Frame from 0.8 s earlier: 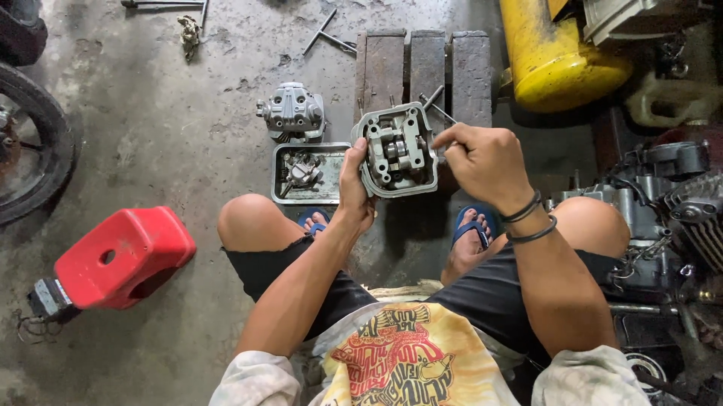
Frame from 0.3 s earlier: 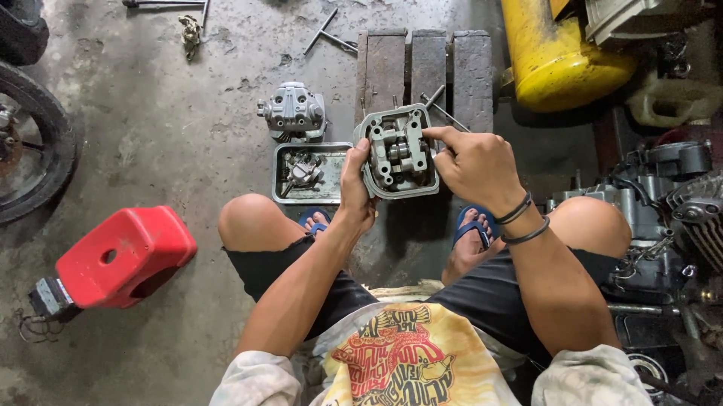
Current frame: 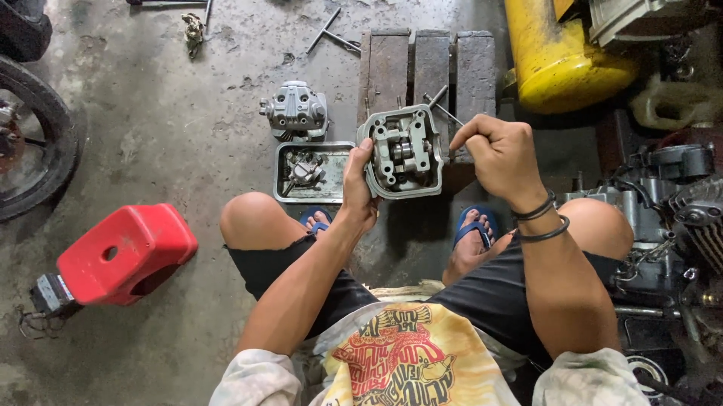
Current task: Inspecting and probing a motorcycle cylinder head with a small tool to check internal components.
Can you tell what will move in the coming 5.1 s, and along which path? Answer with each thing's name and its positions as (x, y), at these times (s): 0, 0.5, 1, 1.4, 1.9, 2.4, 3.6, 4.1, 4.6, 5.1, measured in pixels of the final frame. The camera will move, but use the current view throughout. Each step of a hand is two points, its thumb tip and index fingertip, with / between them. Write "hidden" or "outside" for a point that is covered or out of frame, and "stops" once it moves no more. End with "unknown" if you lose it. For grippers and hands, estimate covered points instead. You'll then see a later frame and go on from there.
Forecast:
right hand: (477, 146)/(451, 147) (452, 151)/(428, 131) (448, 153)/(428, 134) (489, 139)/(468, 144) (447, 145)/(434, 134) (432, 147)/(426, 138) (437, 156)/(431, 139) (452, 129)/(446, 117) (445, 148)/(429, 136) (451, 149)/(430, 142)

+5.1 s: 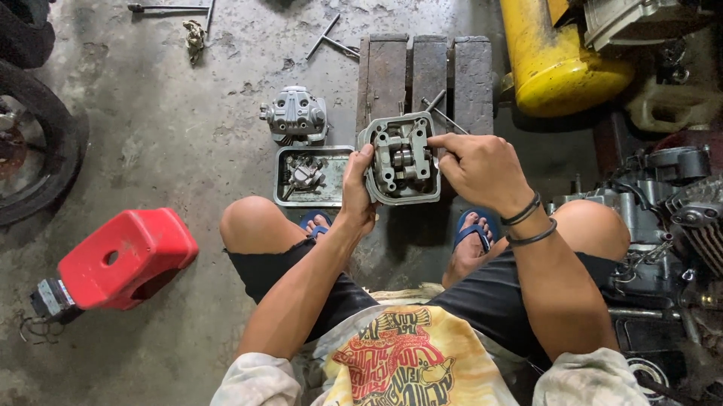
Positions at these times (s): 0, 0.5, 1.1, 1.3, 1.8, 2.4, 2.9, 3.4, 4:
left hand: (366, 146)/(370, 162) (362, 143)/(388, 145) (362, 142)/(389, 143) (363, 144)/(386, 140) (363, 149)/(372, 143) (356, 150)/(369, 150) (358, 146)/(371, 147) (360, 150)/(371, 151) (358, 151)/(367, 159)
right hand: (450, 153)/(429, 146) (451, 148)/(428, 139) (461, 143)/(439, 139) (443, 132)/(439, 125) (430, 130)/(425, 122) (422, 154)/(422, 124) (422, 160)/(421, 123) (426, 146)/(425, 124) (424, 152)/(424, 124)

